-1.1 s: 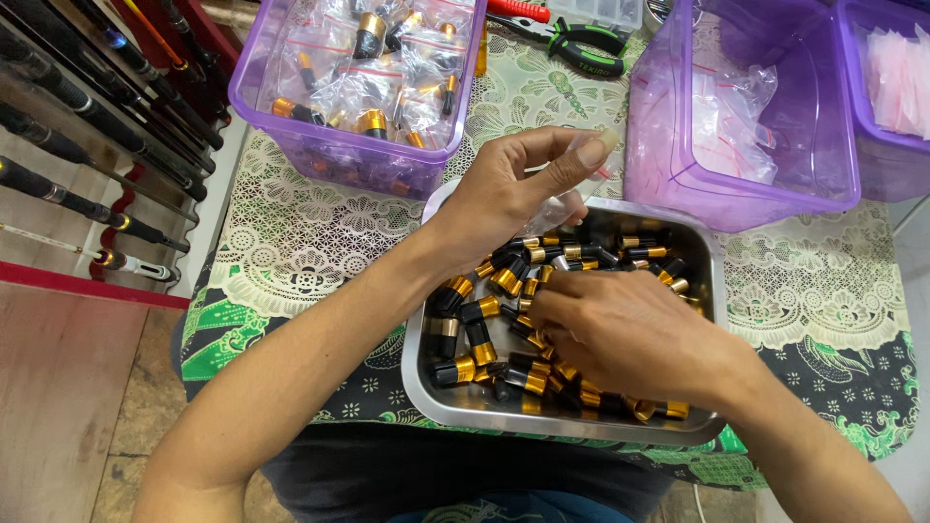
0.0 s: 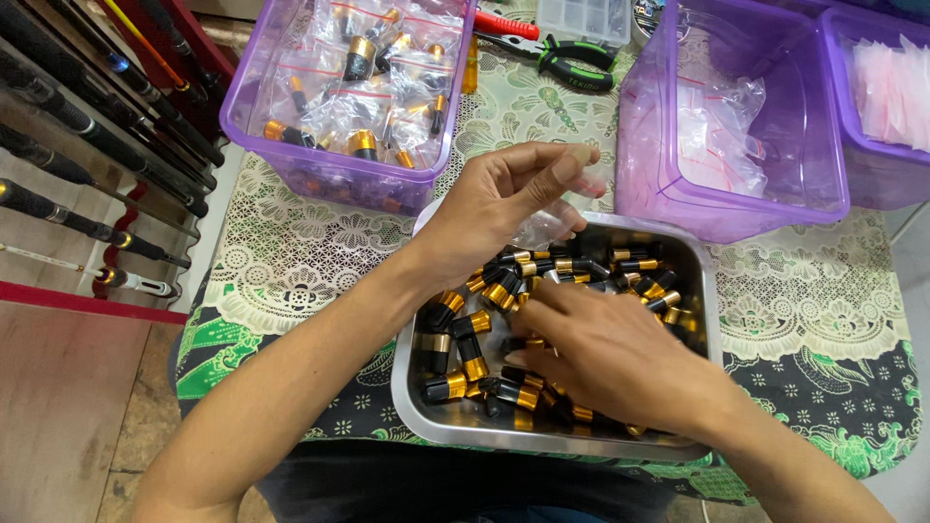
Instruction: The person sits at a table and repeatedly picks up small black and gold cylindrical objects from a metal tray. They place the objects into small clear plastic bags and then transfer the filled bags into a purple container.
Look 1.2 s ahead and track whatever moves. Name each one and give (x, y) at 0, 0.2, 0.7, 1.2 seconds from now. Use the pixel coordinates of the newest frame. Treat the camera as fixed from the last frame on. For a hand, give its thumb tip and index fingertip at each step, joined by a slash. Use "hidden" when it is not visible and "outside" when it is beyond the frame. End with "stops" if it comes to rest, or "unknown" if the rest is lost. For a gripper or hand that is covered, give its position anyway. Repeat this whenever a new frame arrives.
small clear zip bag: (549, 221) (553, 225) (577, 256) (580, 255)
black and gold cylindrical cap: hidden hidden (643, 215) (569, 273)
left hand: (575, 171)/(598, 159) (573, 169)/(600, 189) (605, 217)/(633, 231) (607, 213)/(633, 247)
right hand: (517, 357)/(528, 334) (587, 303)/(586, 272) (650, 229)/(651, 193) (629, 248)/(632, 221)

